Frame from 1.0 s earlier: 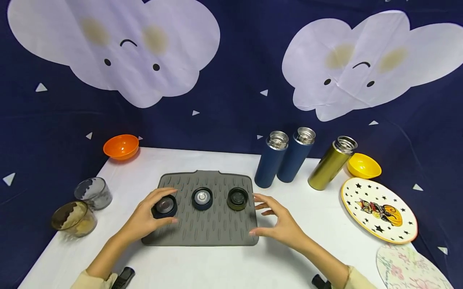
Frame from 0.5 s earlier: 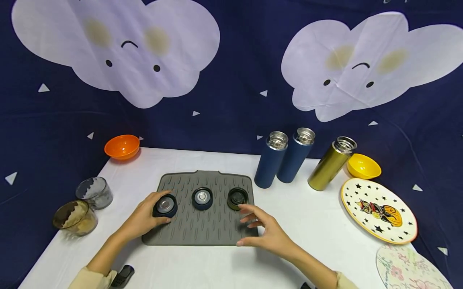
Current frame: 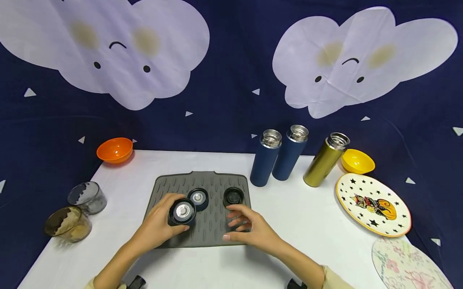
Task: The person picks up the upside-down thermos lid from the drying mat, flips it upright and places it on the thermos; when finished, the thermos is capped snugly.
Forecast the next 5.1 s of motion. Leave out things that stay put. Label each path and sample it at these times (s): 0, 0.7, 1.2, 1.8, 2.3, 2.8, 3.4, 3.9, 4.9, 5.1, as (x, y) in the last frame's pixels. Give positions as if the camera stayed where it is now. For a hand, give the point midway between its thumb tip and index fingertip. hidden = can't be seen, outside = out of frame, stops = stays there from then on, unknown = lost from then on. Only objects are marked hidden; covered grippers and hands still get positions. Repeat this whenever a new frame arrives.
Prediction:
navy lid with steel top: (182, 213) (223, 225) (230, 227) (239, 227) (237, 228) (234, 226) (242, 203) (268, 175) (295, 180) (296, 180)
navy thermos: (265, 159) (265, 159) (265, 159) (265, 159) (265, 159) (266, 159) (271, 178) (277, 201) stops
left hand: (187, 212) (228, 228) (233, 230) (236, 226) (245, 229) (241, 226) (247, 202) (273, 175) (292, 176) (293, 173)
right hand: (226, 221) (221, 224) (228, 228) (241, 228) (243, 222) (267, 157) (270, 170) (274, 195) stops

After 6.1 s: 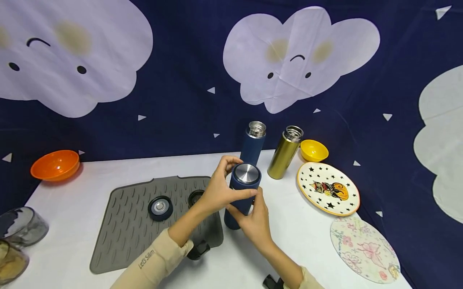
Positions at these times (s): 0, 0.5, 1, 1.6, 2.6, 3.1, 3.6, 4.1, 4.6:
navy lid with steel top: (246, 177) (246, 177) (245, 178) (242, 178) (244, 177) (238, 183) (240, 154) (228, 132) (228, 132)
navy thermos: (239, 201) (240, 202) (239, 203) (237, 203) (237, 206) (234, 206) (233, 179) (224, 157) (224, 157)
left hand: (249, 176) (244, 174) (250, 179) (252, 181) (255, 178) (247, 194) (192, 192) (151, 200) (163, 208)
right hand: (237, 196) (236, 195) (236, 196) (235, 196) (237, 198) (233, 198) (233, 171) (225, 150) (228, 154)

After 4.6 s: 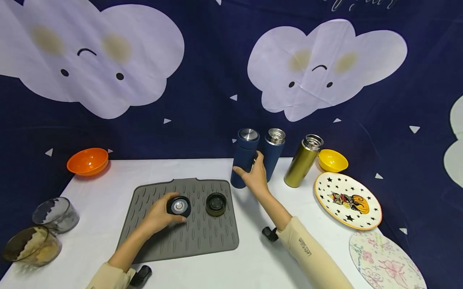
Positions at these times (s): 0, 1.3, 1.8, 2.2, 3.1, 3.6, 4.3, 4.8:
navy lid with digital display: (179, 207) (219, 227) (228, 219) (225, 222) (222, 218) (226, 206) (254, 166) (273, 170)
navy thermos: (271, 153) (271, 153) (271, 153) (271, 153) (271, 153) (271, 155) (272, 193) (274, 195)
left hand: (182, 207) (222, 227) (220, 214) (229, 219) (231, 219) (235, 207) (261, 166) (278, 170)
right hand: (246, 158) (217, 225) (229, 218) (229, 223) (259, 173) (270, 150) (263, 186) (263, 189)

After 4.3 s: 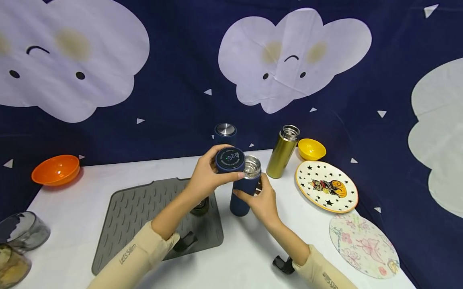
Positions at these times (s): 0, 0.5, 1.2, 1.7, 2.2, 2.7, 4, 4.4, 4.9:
navy lid with digital display: (230, 161) (250, 163) stops
left hand: (238, 161) (256, 163) (257, 160) (259, 162) (255, 159) (255, 161) (258, 165) (251, 158) (252, 160)

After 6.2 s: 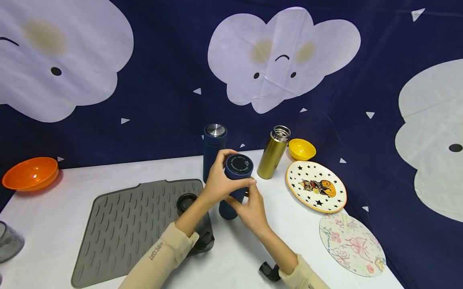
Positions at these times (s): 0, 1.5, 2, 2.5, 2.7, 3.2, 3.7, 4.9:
navy lid with digital display: (238, 167) (237, 169) (232, 175) (249, 140) (250, 132) stops
gold thermos lid: (187, 203) (187, 203) (187, 203) (187, 203) (187, 203) (187, 206) (193, 205) (202, 224)
navy thermos: (233, 194) (229, 195) (225, 201) (239, 168) (241, 158) stops
left hand: (245, 165) (248, 173) (237, 178) (193, 197) (186, 204) (190, 205) (199, 205) (208, 219)
right hand: (233, 187) (231, 188) (227, 190) (241, 159) (244, 149) (246, 153) (213, 201) (213, 218)

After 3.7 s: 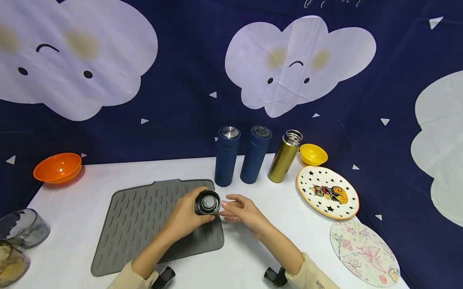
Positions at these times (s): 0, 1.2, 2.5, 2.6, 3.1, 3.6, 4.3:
gold thermos lid: (208, 202) (219, 219) (207, 218) (208, 218) (208, 208) (230, 176) (258, 173)
gold thermos: (284, 157) (284, 157) (284, 157) (285, 157) (277, 169) (250, 196) (249, 200)
left hand: (212, 204) (221, 216) (217, 217) (217, 217) (217, 207) (238, 176) (264, 174)
right hand: (225, 201) (226, 215) (289, 154) (288, 152) (276, 164) (248, 191) (248, 192)

